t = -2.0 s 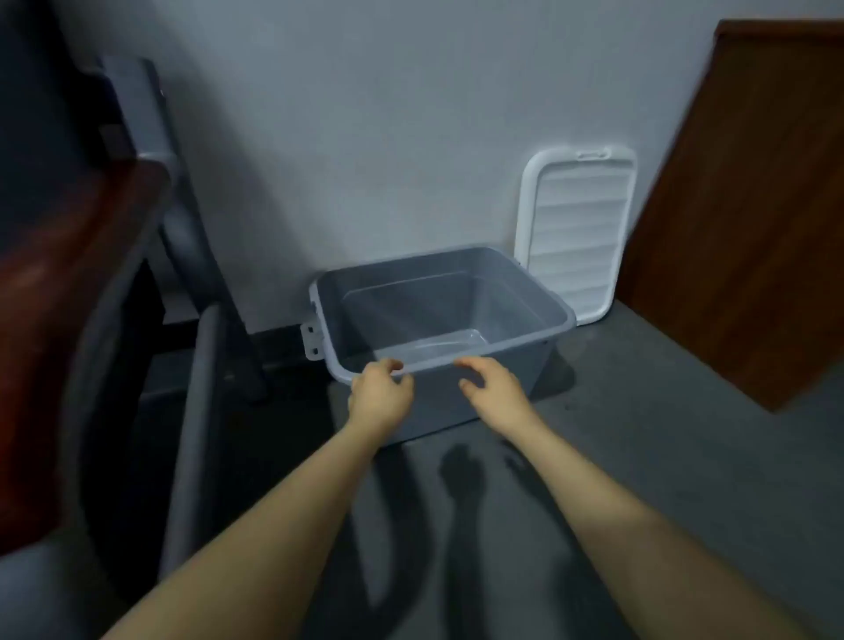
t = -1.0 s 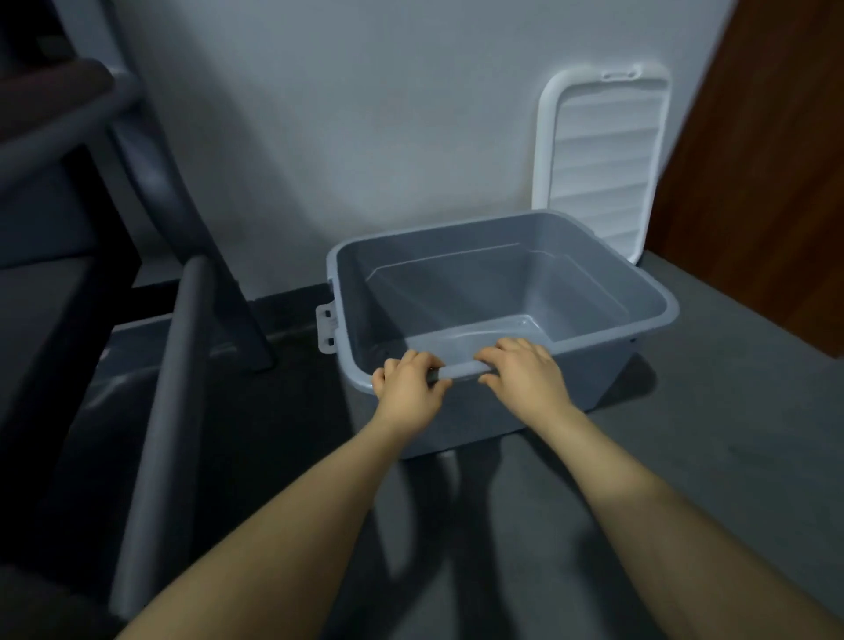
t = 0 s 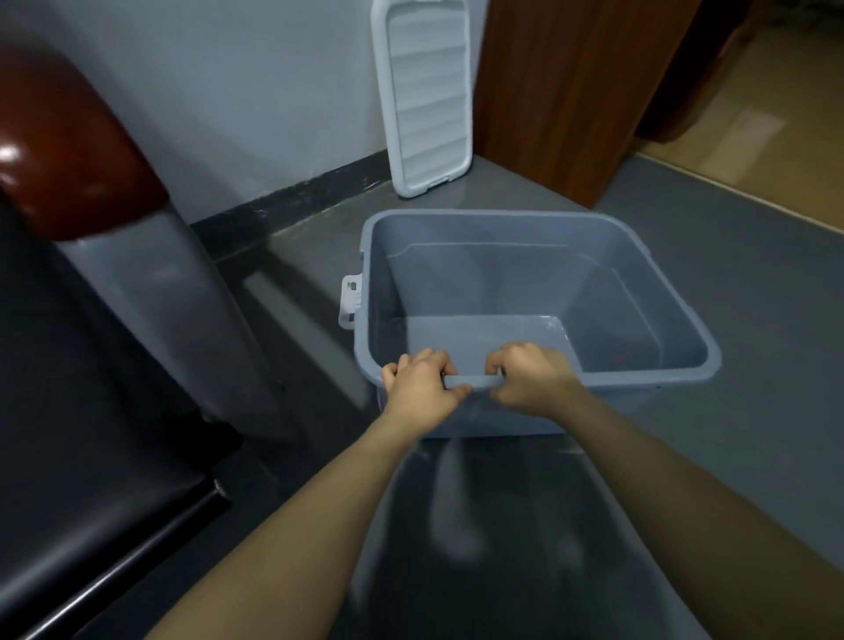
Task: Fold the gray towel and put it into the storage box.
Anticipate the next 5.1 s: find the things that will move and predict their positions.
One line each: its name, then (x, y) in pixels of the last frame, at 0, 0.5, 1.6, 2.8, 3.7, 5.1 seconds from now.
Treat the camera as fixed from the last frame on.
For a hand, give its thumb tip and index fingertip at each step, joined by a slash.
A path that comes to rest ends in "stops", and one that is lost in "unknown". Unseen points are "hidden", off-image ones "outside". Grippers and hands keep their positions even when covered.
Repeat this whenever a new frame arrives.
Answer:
gray plastic storage box: (521, 314) (553, 448) hidden hidden hidden hidden
left hand: (468, 375)/(455, 375) (478, 522)/(454, 515) unknown
right hand: (494, 381)/(492, 377) (498, 526)/(498, 513) unknown

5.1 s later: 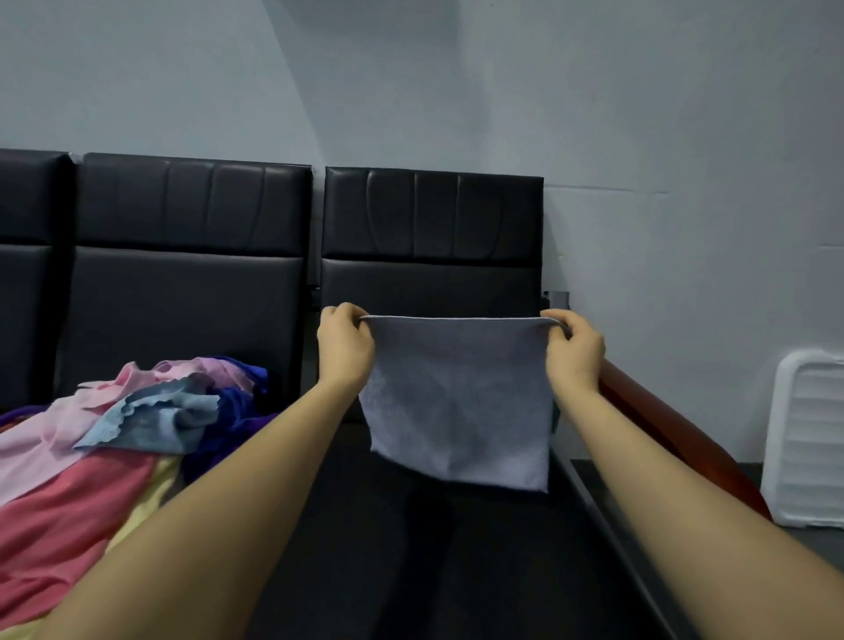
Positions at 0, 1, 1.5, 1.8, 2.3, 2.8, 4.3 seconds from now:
gray towel: (458, 399) (446, 526) (447, 512) (434, 513) (437, 528) (446, 557) (476, 552)
left hand: (356, 317)/(363, 313) (349, 478)/(341, 483) (371, 442)/(357, 443) (369, 491)/(339, 482) (358, 497)/(344, 497) (439, 463)/(428, 455) (441, 525)/(419, 523)
right hand: (559, 327)/(542, 314) (527, 481)/(521, 486) (509, 458)/(521, 447) (452, 487)/(448, 468) (427, 540)/(430, 501) (466, 519)/(466, 515) (492, 546)/(517, 547)

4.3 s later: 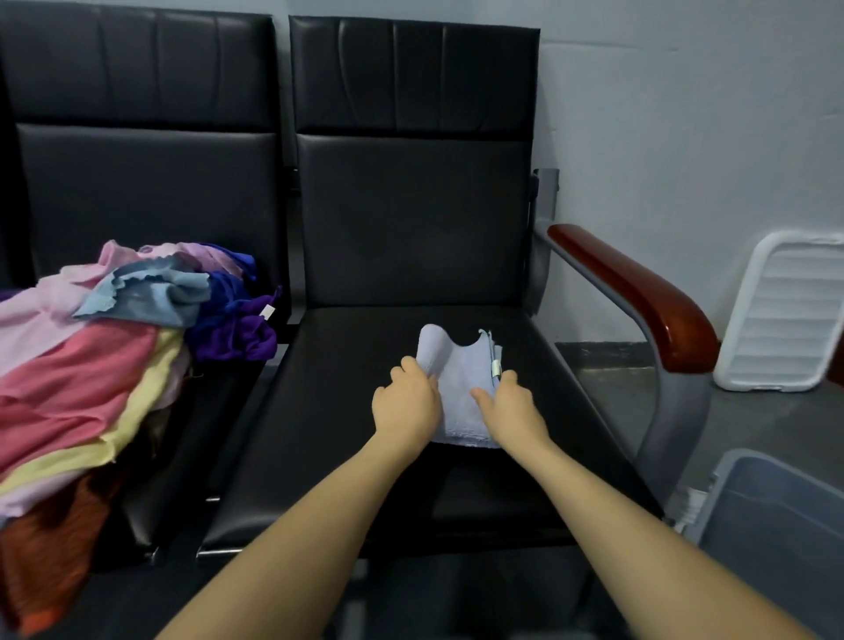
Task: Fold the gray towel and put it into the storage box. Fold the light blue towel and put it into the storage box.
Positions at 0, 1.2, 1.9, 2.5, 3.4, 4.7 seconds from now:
gray towel: (460, 389) (813, 562) (741, 611) (740, 607) (740, 607) hidden
light blue towel: (148, 293) (148, 293) (148, 293) (148, 293) (148, 293) (173, 287)
left hand: (429, 371)/(410, 373) (771, 539)/(769, 519) (727, 590)/(714, 571) (780, 549)/(769, 539) (489, 292)/(487, 286) (131, 275)/(139, 283)
right hand: (475, 387)/(496, 388) (827, 574)/outside outside/(767, 625) (828, 600)/(834, 597) (558, 333)/(557, 346) (191, 289)/(181, 293)

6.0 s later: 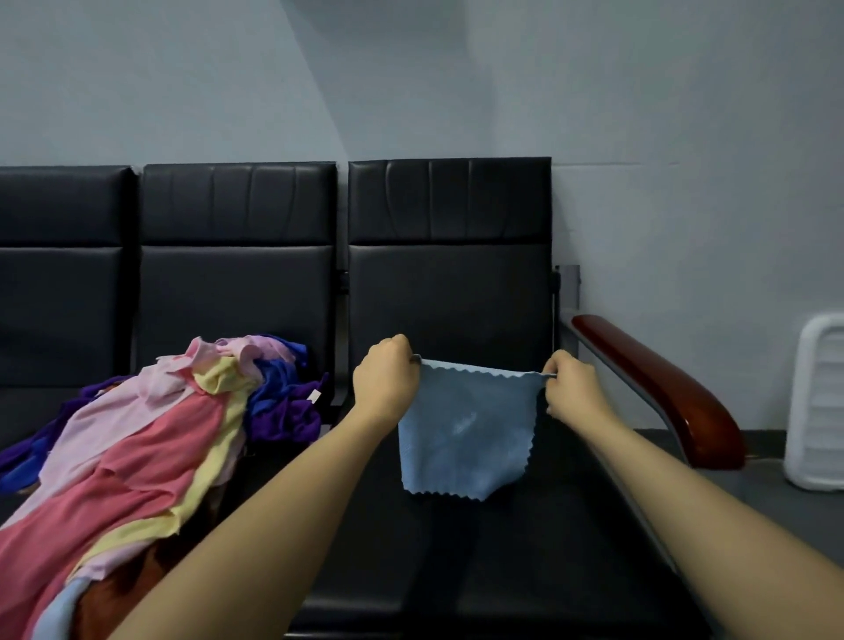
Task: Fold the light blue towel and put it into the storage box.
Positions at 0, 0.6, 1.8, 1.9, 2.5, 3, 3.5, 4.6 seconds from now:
light blue towel: (468, 429) (462, 379) (467, 487) (466, 484) (447, 487) (446, 489) (487, 493) (490, 511)
left hand: (407, 350)/(401, 358) (398, 328)/(402, 330) (406, 457)/(399, 467) (402, 457)/(398, 467) (405, 479)/(376, 470) (397, 469)/(394, 457) (481, 462)/(473, 431) (456, 507)/(459, 474)
right hand: (556, 377)/(547, 380) (550, 342)/(542, 335) (530, 461)/(528, 473) (524, 455)/(529, 466) (465, 487)/(462, 471) (449, 506)/(450, 474) (503, 467)/(501, 486) (520, 494)/(535, 505)

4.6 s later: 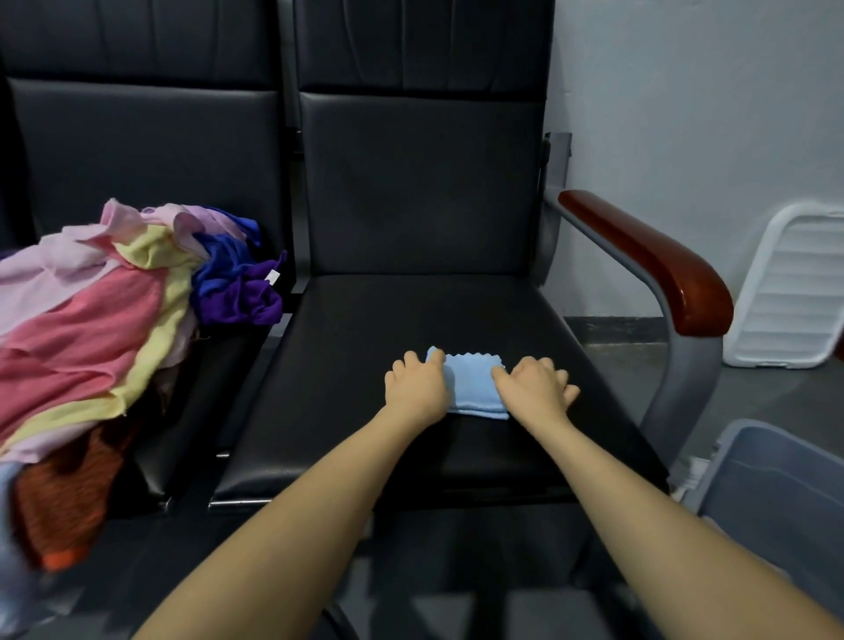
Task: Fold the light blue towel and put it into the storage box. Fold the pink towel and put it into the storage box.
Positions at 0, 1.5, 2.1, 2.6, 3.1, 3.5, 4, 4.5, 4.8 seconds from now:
light blue towel: (471, 383) outside (782, 545) (741, 575) (769, 572) (758, 574) (758, 574) hidden hidden
left hand: (434, 382)/(436, 351) (840, 424)/(826, 414) (736, 523)/(741, 514) (710, 557)/(712, 544) (746, 536)/(743, 535) (841, 456)/(835, 462) (753, 294)/(754, 304) (325, 242)/(334, 248) (153, 273)/(153, 287)
right hand: (499, 368)/(512, 378) outside (812, 570)/(806, 558) (772, 601)/(762, 566) (797, 583)/(790, 570) outside (812, 358)/(787, 347) (398, 255)/(382, 259) (213, 264)/(198, 264)

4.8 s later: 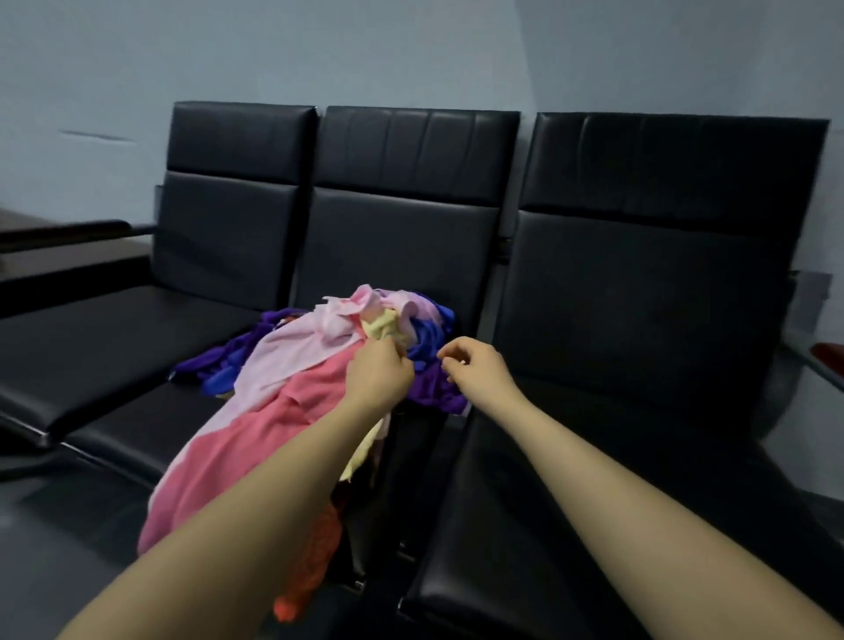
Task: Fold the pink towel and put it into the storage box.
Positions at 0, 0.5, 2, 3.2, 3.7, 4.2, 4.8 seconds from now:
small pink towel: (356, 306) (346, 305) (369, 342) (414, 322) (557, 406) (659, 448) (661, 408)
long pale pink cloth: (287, 356) (268, 361) (274, 398) (317, 423) stops
left hand: (398, 361)/(396, 374) (332, 340)/(323, 330) (336, 379)/(326, 358) (357, 282)/(362, 278) (529, 328)/(527, 297) (583, 337)/(592, 336) (577, 307)/(589, 301)
right hand: (442, 362)/(432, 360) (361, 326)/(354, 308) (404, 340)/(390, 345) (455, 278)/(449, 278) (646, 322)/(647, 337) (770, 386)/(762, 385) (799, 354)/(787, 339)

